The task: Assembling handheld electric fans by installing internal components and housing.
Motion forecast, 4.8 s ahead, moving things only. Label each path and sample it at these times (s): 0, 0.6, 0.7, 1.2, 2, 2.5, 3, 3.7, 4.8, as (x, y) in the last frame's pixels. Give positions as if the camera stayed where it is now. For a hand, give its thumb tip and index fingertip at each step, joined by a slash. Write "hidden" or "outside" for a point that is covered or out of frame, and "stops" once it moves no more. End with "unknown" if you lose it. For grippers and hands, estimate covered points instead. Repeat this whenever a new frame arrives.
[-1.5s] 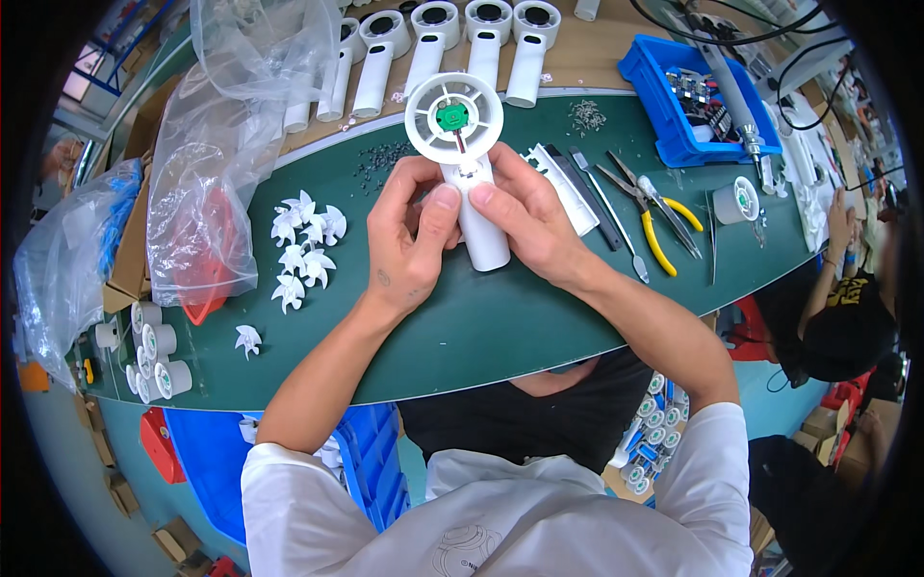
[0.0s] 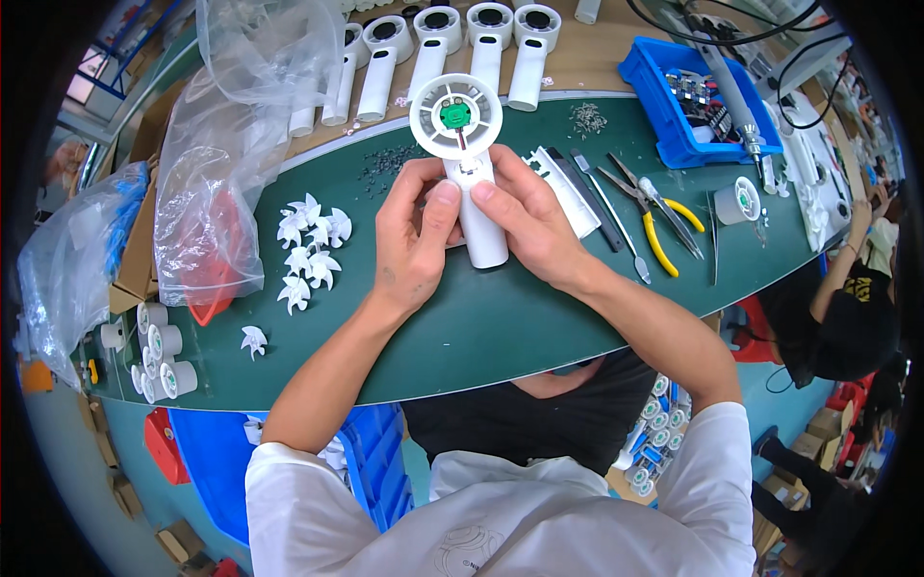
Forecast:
white handheld fan body with green circuit board: (466, 169) (429, 177) (422, 180) (494, 211) (496, 220) (483, 231) (492, 234) (486, 209) hidden
metal tweezers: (713, 237) (713, 237) (713, 237) (727, 248) (577, 355) (467, 393) (468, 386) (600, 238) (563, 254)
left hand: (452, 190)/(458, 180) (438, 192)/(432, 157) (423, 194)/(437, 161) (506, 231)/(500, 217) (519, 239)/(512, 220) (505, 214)/(506, 195) (518, 225)/(519, 207) (519, 235)/(504, 209) unknown
right hand: (478, 189)/(450, 157) (479, 187)/(467, 153) (556, 158)/(547, 138) (735, 272)/(741, 270) (620, 288)/(604, 279) (484, 377)/(483, 352) (489, 401)/(487, 392) (555, 246)/(578, 215) (525, 249)/(530, 231)

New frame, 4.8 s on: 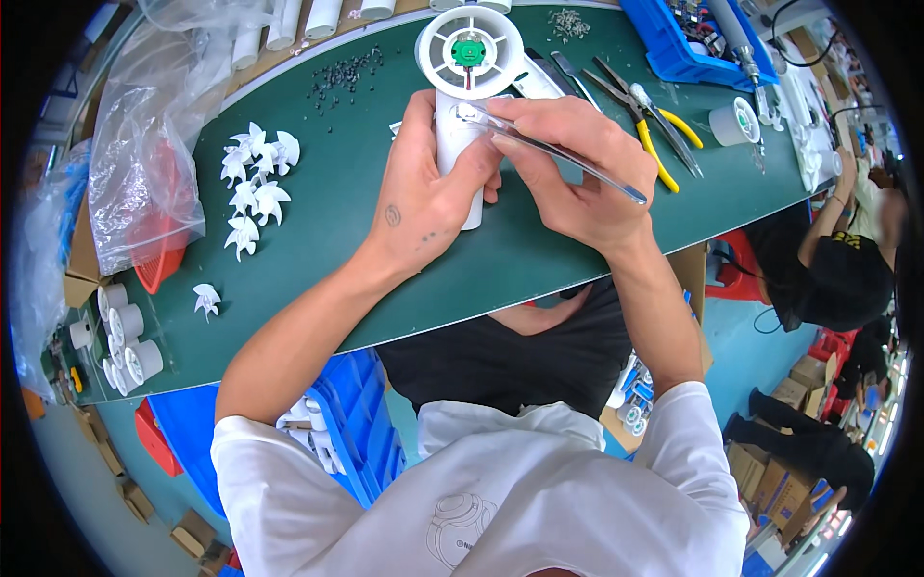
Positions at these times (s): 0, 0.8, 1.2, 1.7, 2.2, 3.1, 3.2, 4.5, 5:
white handheld fan body with green circuit board: hidden (466, 111) (459, 107) (441, 102) (436, 101) (180, 376) (172, 565) outside outside
metal tweezers: (556, 150) (561, 159) (556, 156) (613, 140) (615, 135) (724, 146) (718, 135) (703, 132) (699, 131)
right hand: (507, 149)/(515, 121) (508, 148)/(528, 125) (506, 150)/(521, 127) (556, 134)/(598, 106) (555, 129)/(598, 102) (717, 158)/(726, 138) (716, 155)/(725, 137) (715, 146)/(718, 138) (712, 151)/(713, 141)

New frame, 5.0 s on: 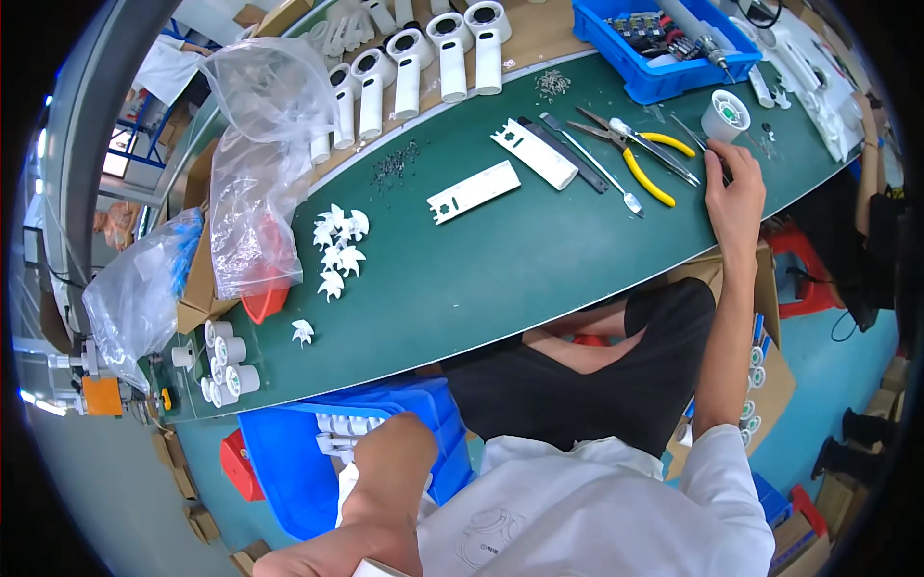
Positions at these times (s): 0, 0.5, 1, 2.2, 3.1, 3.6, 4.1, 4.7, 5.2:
white handheld fan body with green circuit board: (378, 570) (393, 553) (380, 557) (433, 176) stops
right hand: (714, 155)/(714, 145) (716, 157)/(716, 147) (713, 154)/(714, 143) (461, 178)/(445, 152) stops

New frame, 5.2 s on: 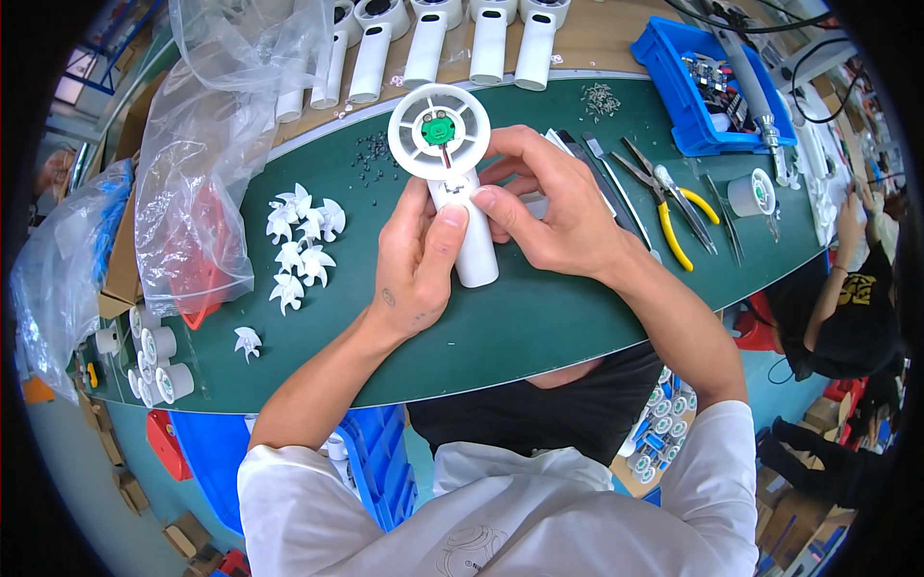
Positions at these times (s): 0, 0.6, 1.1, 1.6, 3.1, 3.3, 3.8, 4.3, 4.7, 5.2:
white handheld fan body with green circuit board: (452, 185) (451, 186) (452, 186) (452, 186) (419, 531) outside outside (506, 381) (522, 319) (526, 324)
metal tweezers: (725, 221) (725, 221) (725, 221) (725, 221) (725, 221) (725, 221) (724, 202) (727, 322) (633, 379) (607, 378)
right hand: (482, 198)/(475, 148) (482, 197)/(473, 149) (483, 195)/(475, 150) (481, 197)/(476, 149) (476, 180)/(469, 148) (490, 176)/(485, 147) (729, 206)/(739, 194) (735, 323)/(737, 301) (610, 378)/(628, 369) (578, 369)/(596, 366)

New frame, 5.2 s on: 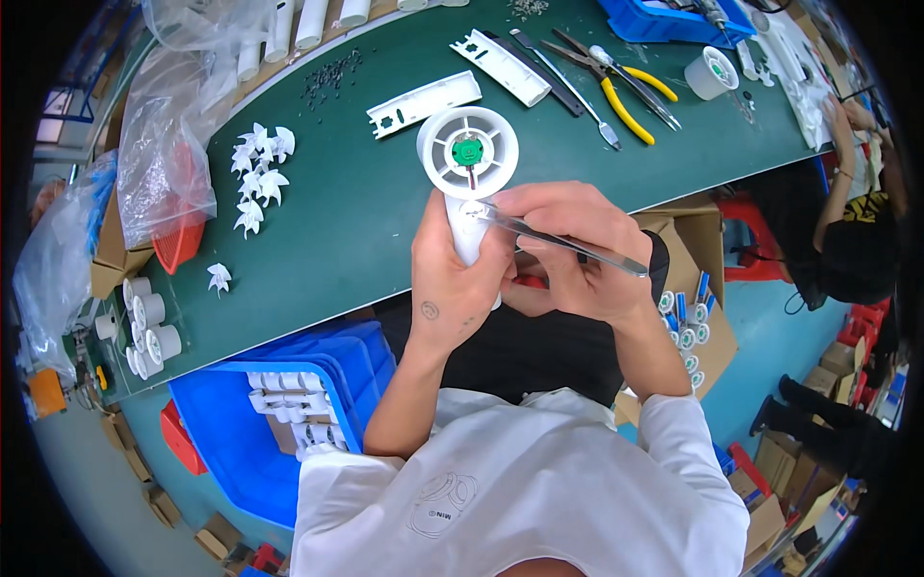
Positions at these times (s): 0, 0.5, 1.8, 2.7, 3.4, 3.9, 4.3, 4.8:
white handheld fan body with green circuit board: (471, 206) (472, 208) (451, 200) outside (896, 262) hidden hidden outside
metal tweezers: (560, 241) (557, 256) (659, 67) (652, 109) stops
left hand: (504, 225)/(494, 195) (503, 226)/(495, 198) (493, 205)/(481, 186) (348, 42)/(370, 20) (375, 48)/(382, 36) (360, 48)/(372, 39) (369, 54)/(381, 45) (375, 55)/(370, 34)
right hand: (526, 237)/(535, 217) (508, 252)/(528, 234) (676, 87)/(675, 71) outside/(389, 23) unknown

